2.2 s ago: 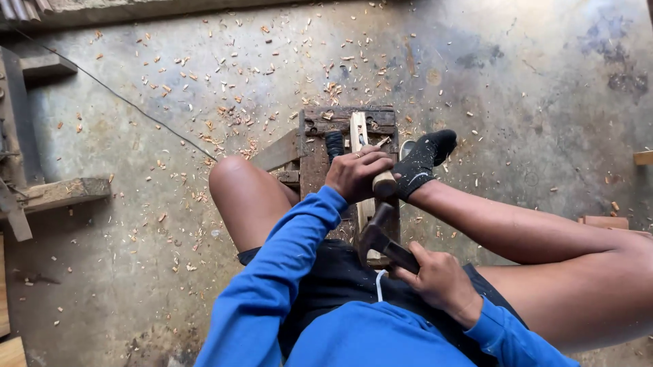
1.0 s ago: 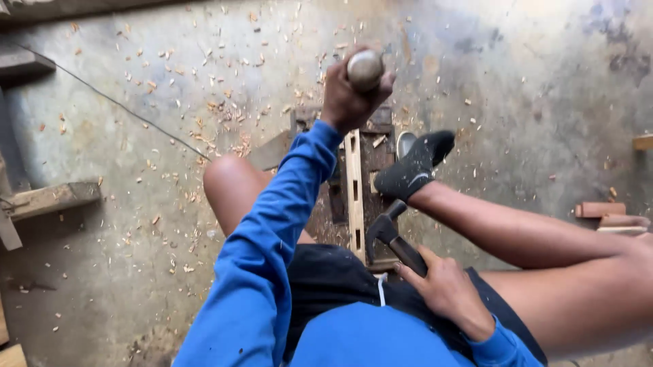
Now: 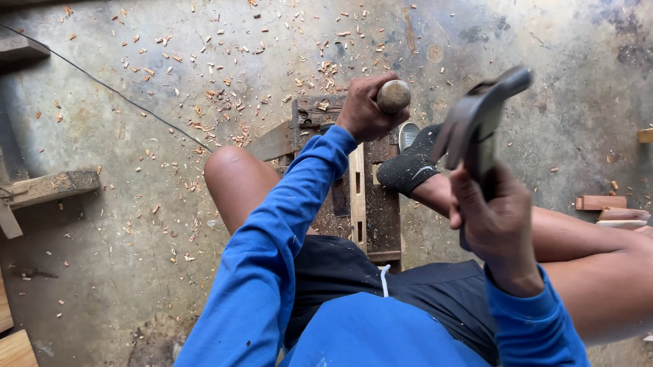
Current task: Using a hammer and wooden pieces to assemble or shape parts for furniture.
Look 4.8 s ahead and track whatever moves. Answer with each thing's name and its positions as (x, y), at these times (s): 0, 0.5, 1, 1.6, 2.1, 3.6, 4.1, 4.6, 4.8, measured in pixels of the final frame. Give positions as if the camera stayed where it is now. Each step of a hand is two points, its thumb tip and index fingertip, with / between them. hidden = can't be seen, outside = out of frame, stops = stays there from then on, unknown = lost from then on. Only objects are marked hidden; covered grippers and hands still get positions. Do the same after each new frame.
claw hammer: (480, 138) (509, 114) (541, 99) (455, 162) (438, 169) (453, 177) (476, 111) (473, 83) (466, 98)
chisel with plain wooden handle: (391, 99) (390, 104) (397, 102) (367, 119) (347, 55) (442, 184) (461, 144) (478, 108) (468, 120)
short flat wooden board: hidden hidden hidden hidden hidden hidden (337, 314) (342, 324) (337, 292)
left hand: (409, 110)/(401, 89) (407, 114)/(399, 97) (411, 120)/(406, 94) (391, 116)/(380, 117) (360, 54)/(341, 59) (313, 304)/(294, 285) (342, 274)/(319, 276) (311, 314)/(312, 362) (305, 281)/(305, 331)
right hand: (454, 178)/(452, 179) (475, 163)/(469, 158) (460, 139)/(460, 150) (442, 181)/(433, 186) (437, 173)/(418, 192) (443, 165)/(437, 169) (478, 130)/(481, 139) (476, 104)/(478, 114) (458, 115)/(461, 124)

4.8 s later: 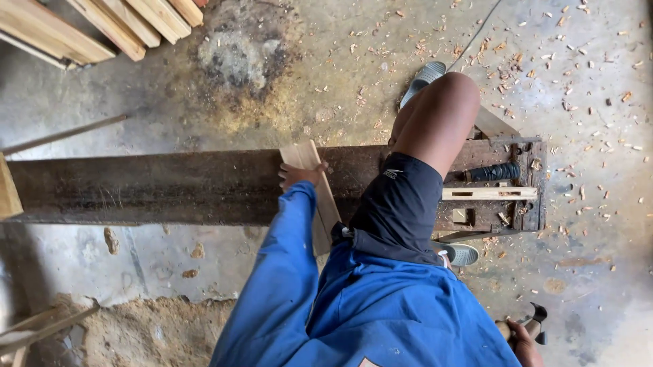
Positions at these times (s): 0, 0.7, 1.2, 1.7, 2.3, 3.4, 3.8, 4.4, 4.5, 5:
claw hammer: (532, 326) (470, 304) (453, 333) (416, 311) (419, 209) (408, 227) (408, 223) (419, 227) (420, 227) (515, 261)
chisel with plain wooden handle: (504, 329) (442, 296) (426, 312) (379, 282) (395, 178) (547, 144) (523, 153) (538, 164) (537, 167) (486, 178)
left hand: (325, 162)/(278, 166) (313, 203)/(291, 184) (277, 172)/(274, 167) (346, 95)/(350, 81) (350, 187)/(373, 172) (543, 166)/(574, 147) (519, 194)/(537, 169) (530, 198)/(555, 168) (525, 199)/(555, 175) (487, 197)/(500, 188)
right hand: (509, 317)/(497, 321) (465, 292)/(460, 291) (447, 315)/(443, 313) (414, 290)/(409, 283) (407, 201)/(392, 194) (383, 213)/(376, 217) (387, 209)/(379, 214) (397, 212)/(388, 216) (400, 213)/(391, 216) (509, 219)/(540, 221)

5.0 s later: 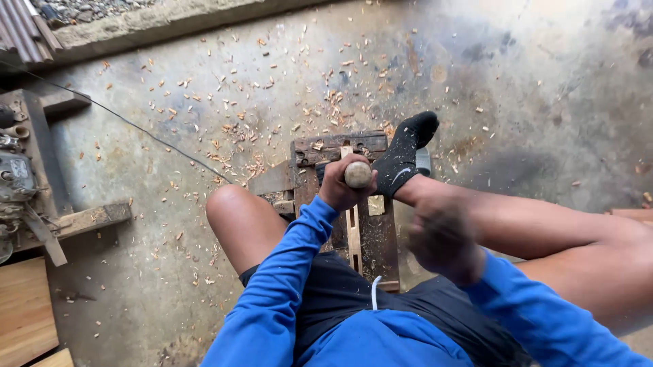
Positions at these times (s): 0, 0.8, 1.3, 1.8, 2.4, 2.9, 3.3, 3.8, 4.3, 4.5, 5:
claw hammer: (444, 219) (411, 197) (365, 246) (364, 245) (367, 244) (370, 246) (371, 249) (372, 250) (404, 212) (397, 237) (377, 181)
chisel with plain wooden handle: (357, 175) (360, 128) (363, 157) (354, 143) (312, 166) (338, 160) (336, 163) (340, 167) (332, 171) (344, 178) hidden
left hand: (374, 175)/(366, 165) (378, 136)/(369, 122) (381, 164)/(373, 157) (377, 152)/(368, 143) (353, 144)/(340, 138) (365, 159)/(356, 156) (362, 161)/(355, 154) (366, 165)/(359, 162) (357, 166)/(344, 161) (367, 172)/(359, 168) (373, 166)/(366, 162)
right hand: (405, 218)/(407, 190) (407, 223)/(409, 232) (372, 267)/(391, 262) (371, 265)/(388, 260) (374, 265)/(393, 258) (378, 266)/(395, 261) (379, 268)/(397, 264) (379, 269)/(398, 265) (407, 246)/(423, 235) (396, 222)/(409, 199) (389, 211)/(403, 195)

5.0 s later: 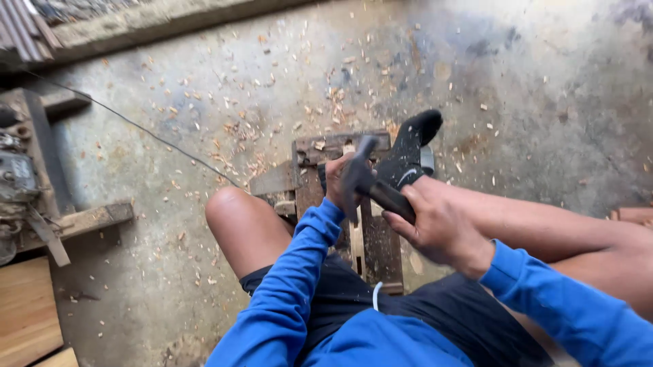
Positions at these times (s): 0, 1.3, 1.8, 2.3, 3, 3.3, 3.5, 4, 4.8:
claw hammer: (377, 190) (421, 194) (449, 127) (444, 57) (384, 107) (406, 49) (392, 100) (452, 224) (419, 141)
chisel with plain wooden handle: hidden (365, 131) (366, 123) (361, 112) (360, 120) (364, 115) (365, 138) (334, 140) (349, 135)
left hand: (374, 171)/(367, 166) (383, 131)/(375, 122) (384, 126)/(378, 117) (377, 118)/(370, 115) (376, 126)/(371, 128) (380, 123)/(372, 123) (384, 149)/(374, 140) (359, 142)/(352, 138) (368, 136)/(361, 128)
right hand: (390, 221)/(405, 203) (418, 225)/(416, 204) (443, 118)/(465, 118) (402, 90)/(410, 81) (401, 121)/(406, 110) (399, 85)/(400, 79) (396, 139)/(404, 127) (429, 245)/(438, 234) (394, 181)/(403, 157)

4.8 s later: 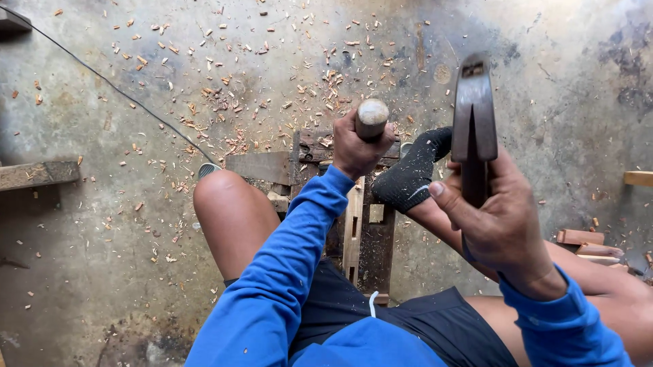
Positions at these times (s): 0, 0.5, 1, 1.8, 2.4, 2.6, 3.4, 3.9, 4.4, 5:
claw hammer: (474, 148) (484, 115) (406, 59) (395, 27) (421, 12) (401, 87) (420, 218) (433, 218) stops
chisel with plain wooden handle: (370, 121) (372, 116) (369, 95) (368, 88) (368, 95) (366, 103) (356, 162) (347, 130) (388, 176) (375, 198)
chisel with black wrapped handle: (356, 230) (356, 230) (356, 230) (356, 230) (356, 230) (356, 230) (356, 230) (356, 230) (356, 230) (340, 164)
left hand: (392, 126)/(384, 116) (391, 121)/(384, 109) (386, 108)/(377, 103) (384, 99)/(373, 100) (382, 104)/(372, 106) (381, 113)/(371, 111) (346, 173)/(348, 151) (354, 106)/(338, 100) (387, 180)/(368, 149) (334, 160)/(310, 149)
right hand: (435, 188)/(449, 163) (431, 144)/(446, 122) (415, 67)/(423, 66) (407, 58)/(419, 73) (407, 31)/(414, 47) (402, 99)/(417, 113) (413, 238)/(407, 238) (421, 232)/(414, 236) stops

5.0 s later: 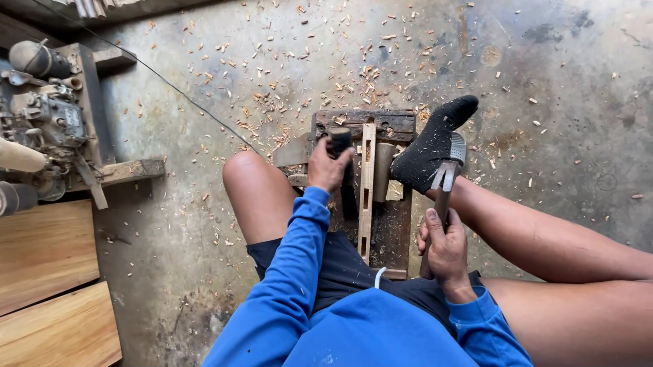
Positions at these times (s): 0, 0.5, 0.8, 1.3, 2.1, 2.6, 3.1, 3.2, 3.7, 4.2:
claw hammer: (442, 201) (442, 203) (440, 204) (438, 202) (502, 140) (568, 163) (425, 146) (405, 132) (419, 182) (425, 168)
chisel with black wrapped handle: (340, 145) (331, 106) (348, 102) (360, 102) (358, 112) (349, 128) (359, 134) (358, 135) (348, 157) (338, 148)
left hand: (352, 150)/(333, 143) (373, 107)/(359, 86) (400, 107)/(390, 84) (414, 110)/(404, 86) (421, 129)/(416, 100) (408, 134)/(403, 108) (403, 134)/(393, 102) (402, 129)/(395, 101) (400, 151)/(398, 133) (401, 146)/(396, 130)
right hand: (430, 211)/(426, 213) (430, 213)/(427, 214) (428, 214)/(425, 214) (426, 212)/(426, 219) (451, 161)/(459, 145) (437, 164)/(450, 163) (424, 167)/(430, 153) (407, 161)/(424, 155) (404, 204)/(405, 206) (412, 192)/(414, 197)

